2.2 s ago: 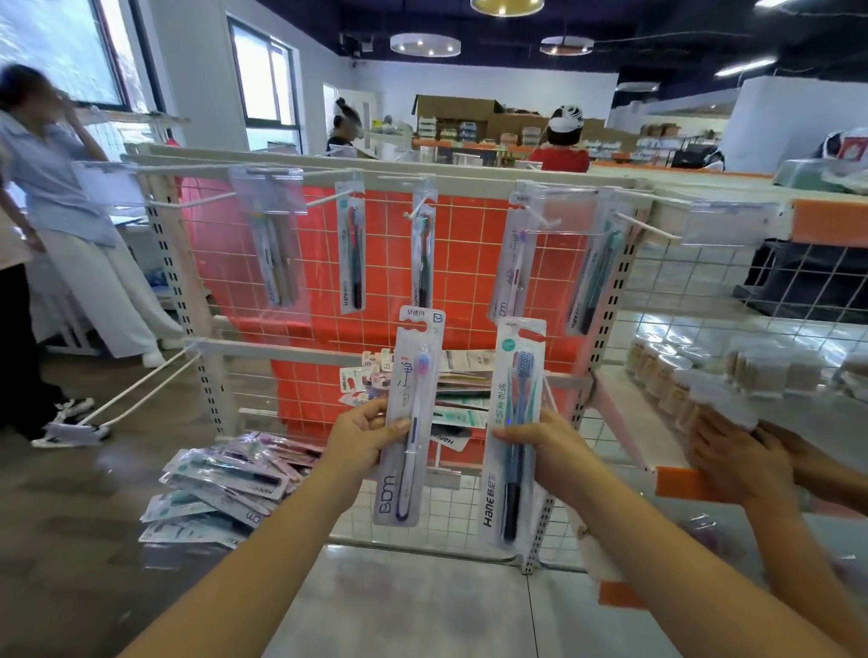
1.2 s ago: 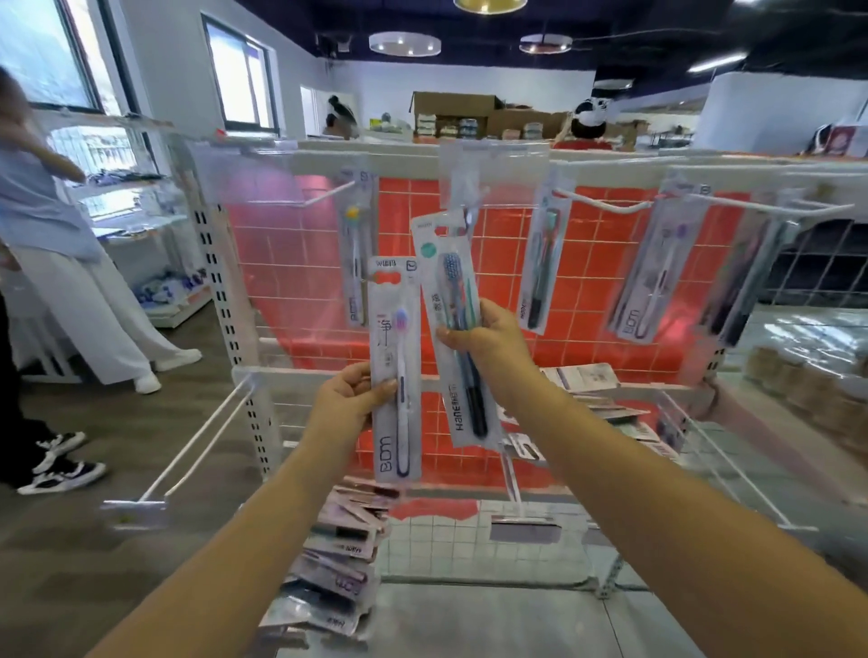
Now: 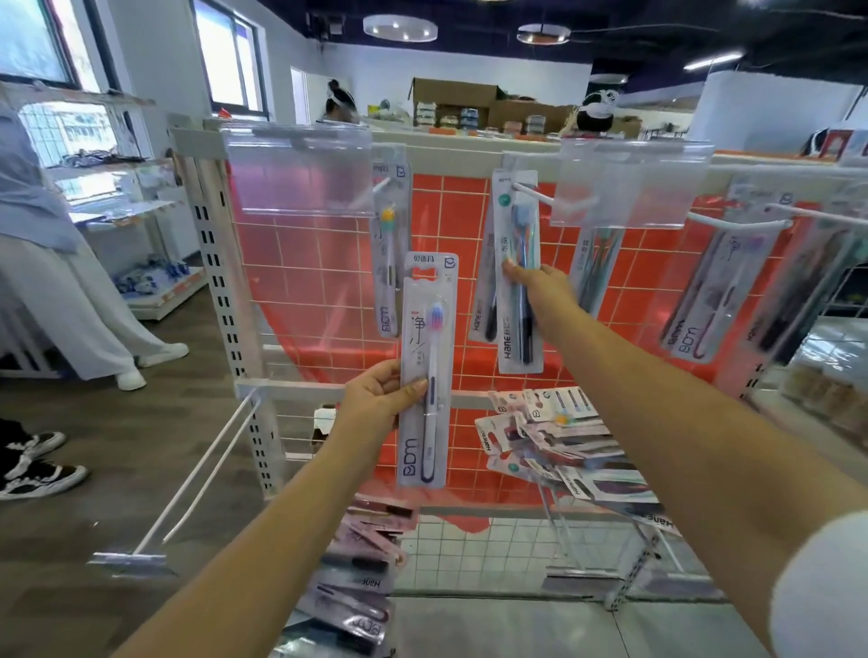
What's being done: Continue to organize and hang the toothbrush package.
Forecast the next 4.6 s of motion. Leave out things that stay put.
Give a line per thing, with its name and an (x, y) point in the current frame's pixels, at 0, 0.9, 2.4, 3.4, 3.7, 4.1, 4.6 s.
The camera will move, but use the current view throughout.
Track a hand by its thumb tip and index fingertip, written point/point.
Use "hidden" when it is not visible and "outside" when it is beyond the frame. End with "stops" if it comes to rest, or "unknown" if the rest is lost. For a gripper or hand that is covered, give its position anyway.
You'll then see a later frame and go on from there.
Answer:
BOM toothbrush package with pink-blue bristles: (426, 370) (540, 400) outside outside (689, 616) (649, 515) (633, 504)
Hane blue toothbrush package: (517, 271) (470, 262) stops
left hand: (426, 383)/(428, 365) (515, 404)/(517, 384) outside (640, 638)/(654, 646) (610, 616)/(621, 619) (591, 595)/(600, 597) (571, 601)/(580, 604)
right hand: (498, 258)/(511, 268) (596, 398)/(585, 381) outside (707, 607)/(708, 594) (678, 573)/(672, 549) (643, 486)/(637, 472) (634, 520)/(626, 510)

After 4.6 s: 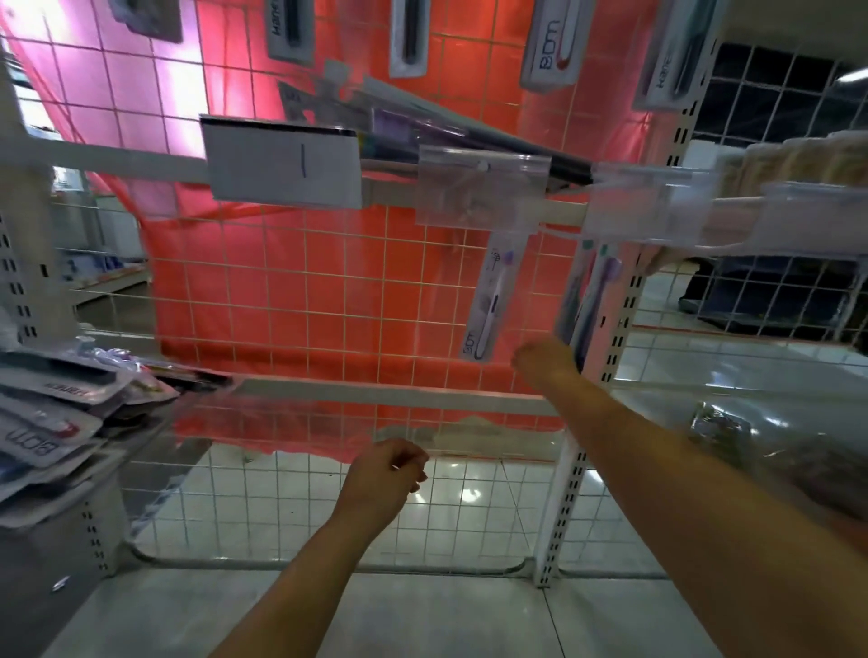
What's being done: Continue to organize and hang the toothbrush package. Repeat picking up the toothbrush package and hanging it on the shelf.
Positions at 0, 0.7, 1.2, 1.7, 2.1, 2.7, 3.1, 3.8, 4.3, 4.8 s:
Hane purple toothbrush package: hidden hidden hidden hidden hidden hidden hidden hidden (412, 10) outside
left hand: (418, 455)/(429, 457) (438, 362)/(442, 358) outside unknown
right hand: (520, 356)/(514, 355) (500, 372)/(488, 379) outside unknown

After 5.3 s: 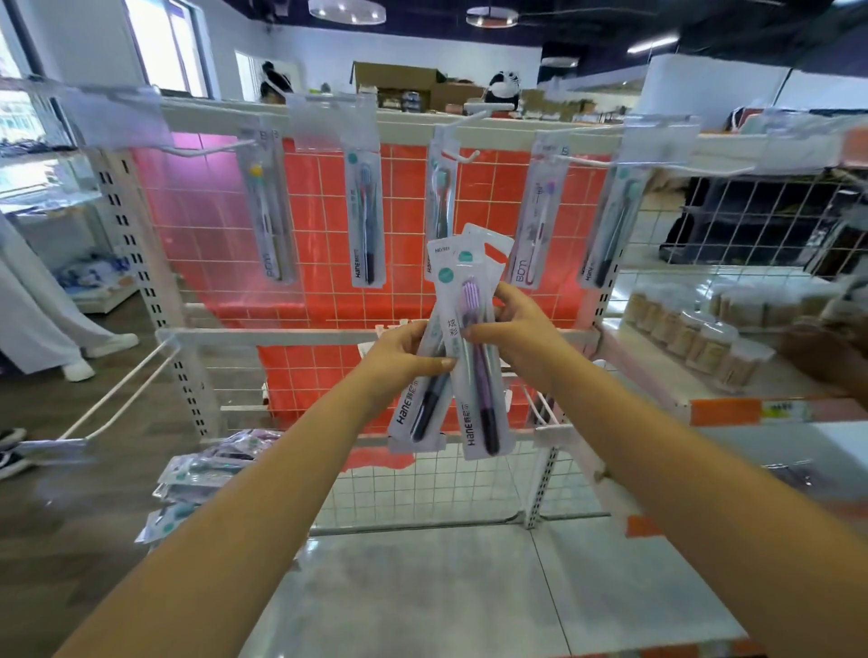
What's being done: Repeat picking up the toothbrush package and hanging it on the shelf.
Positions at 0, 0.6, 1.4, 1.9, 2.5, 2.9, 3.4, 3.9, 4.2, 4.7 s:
Hane blue toothbrush package: (430, 369) (401, 310) (345, 348) (347, 324) (335, 243) (359, 240) (363, 232) (363, 223) (355, 217) (355, 217)
Hane purple toothbrush package: (472, 347) (471, 330) (502, 355) (494, 355) (465, 347) (464, 343) (461, 324) (456, 313) (460, 313) (487, 337)
left hand: (453, 365)/(461, 333) (410, 338)/(408, 309) (355, 367)/(353, 345) (356, 346)/(352, 325) (346, 267)/(345, 244) (364, 257)/(365, 240) (365, 234)/(365, 227) (370, 232)/(365, 235) (341, 303)/(341, 305) (379, 325)/(375, 328)
right hand: (462, 340)/(459, 295) (462, 307)/(462, 307) (491, 330)/(496, 326) (484, 329)/(488, 329) (455, 324)/(456, 324) (454, 321)/(454, 320) (451, 303)/(453, 304) (447, 296)/(449, 294) (451, 295)/(453, 294) (479, 312)/(483, 311)

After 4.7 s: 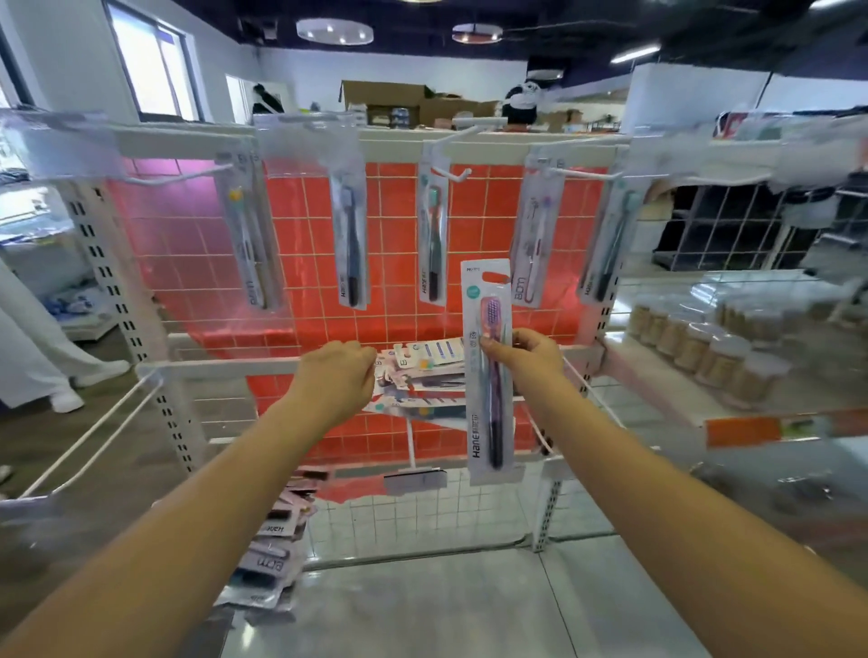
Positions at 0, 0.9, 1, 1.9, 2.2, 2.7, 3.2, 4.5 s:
Hane purple toothbrush package: (488, 366) (544, 419) (535, 438) (615, 415) (596, 416) (567, 508) (516, 500) (552, 395)
left hand: (371, 355)/(366, 358) (412, 440)/(407, 441) (405, 458)/(400, 461) (507, 430)/(490, 427) (502, 440)/(486, 434) (536, 564)/(524, 555) (503, 549)/(493, 542) (515, 498)/(507, 495)
right hand: (478, 339)/(482, 338) (544, 408)/(545, 406) (537, 433)/(535, 421) (661, 413)/(669, 409) (622, 439)/(626, 435) (578, 571)/(582, 570) (530, 545)/(532, 544) (567, 404)/(556, 414)

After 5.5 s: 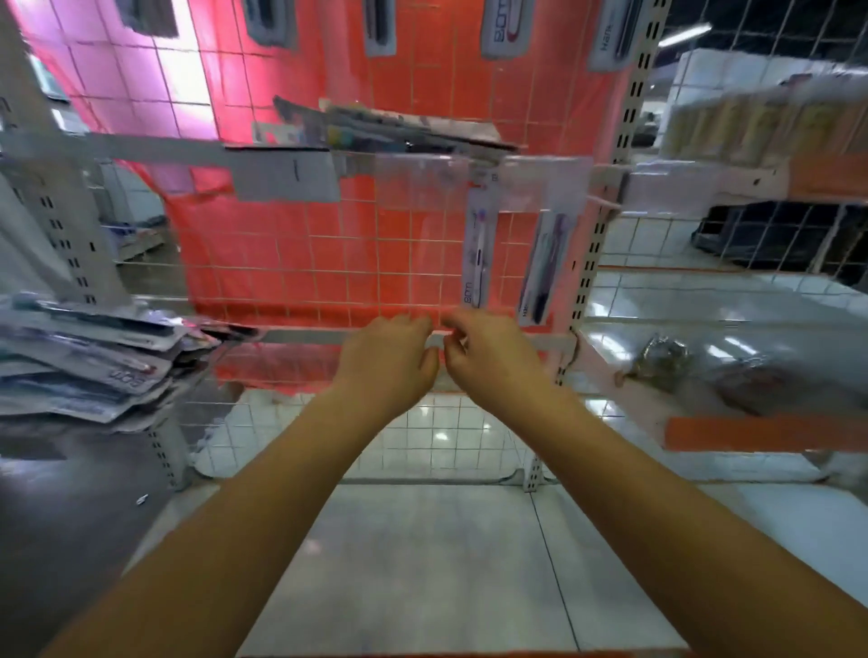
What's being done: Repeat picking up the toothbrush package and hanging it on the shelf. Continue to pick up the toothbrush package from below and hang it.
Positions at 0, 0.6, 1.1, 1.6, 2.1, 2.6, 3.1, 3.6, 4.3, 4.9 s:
BOM toothbrush package with pink-blue bristles: hidden hidden hidden hidden hidden hidden (405, 100) outside outside outside
BOM toothbrush package with yellow-green bristles: hidden hidden hidden (380, 61) (380, 61) (378, 68) (391, 14) outside outside outside
left hand: (435, 335)/(432, 318) (491, 76)/(482, 100) (337, 25)/(334, 55) (297, 64)/(304, 76) (301, 83)/(303, 98) (301, 86)/(304, 102) (287, 71)/(297, 85) (395, 20)/(392, 26) outside outside
right hand: (447, 331)/(429, 319) (523, 61)/(500, 110) (468, 51)/(444, 69) (412, 108)/(399, 70) (401, 145)/(385, 122) (389, 134)/(382, 128) (404, 87)/(390, 98) outside outside outside

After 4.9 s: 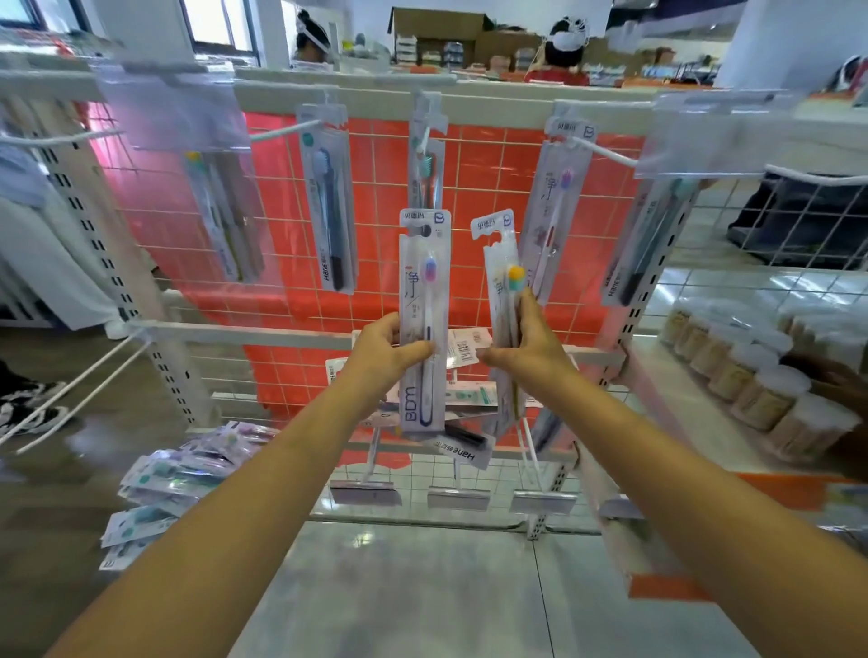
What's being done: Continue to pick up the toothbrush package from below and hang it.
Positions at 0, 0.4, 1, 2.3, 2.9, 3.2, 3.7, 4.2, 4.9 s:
BOM toothbrush package with pink-blue bristles: (423, 322) (444, 316) (489, 302) (537, 372) (476, 421) (438, 460) (332, 509) (189, 514) (76, 398)
BOM toothbrush package with yellow-green bristles: (505, 322) (532, 322) (593, 331) (707, 399) (711, 469) (678, 546) (573, 605) (319, 625) (125, 404)
left hand: (436, 342)/(435, 325) (459, 341)/(458, 320) (500, 328)/(501, 309) (551, 390)/(551, 367) (488, 449)/(493, 421) (455, 493)/(455, 456) (348, 543)/(350, 506) (206, 554)/(211, 514) (80, 433)/(103, 399)
right hand: (468, 353)/(502, 283) (490, 340)/(535, 279) (545, 345)/(587, 292) (631, 396)/(689, 336) (625, 448)/(692, 391) (586, 500)/(677, 424) (496, 533)/(608, 454) (312, 544)/(412, 448) (160, 397)/(229, 317)

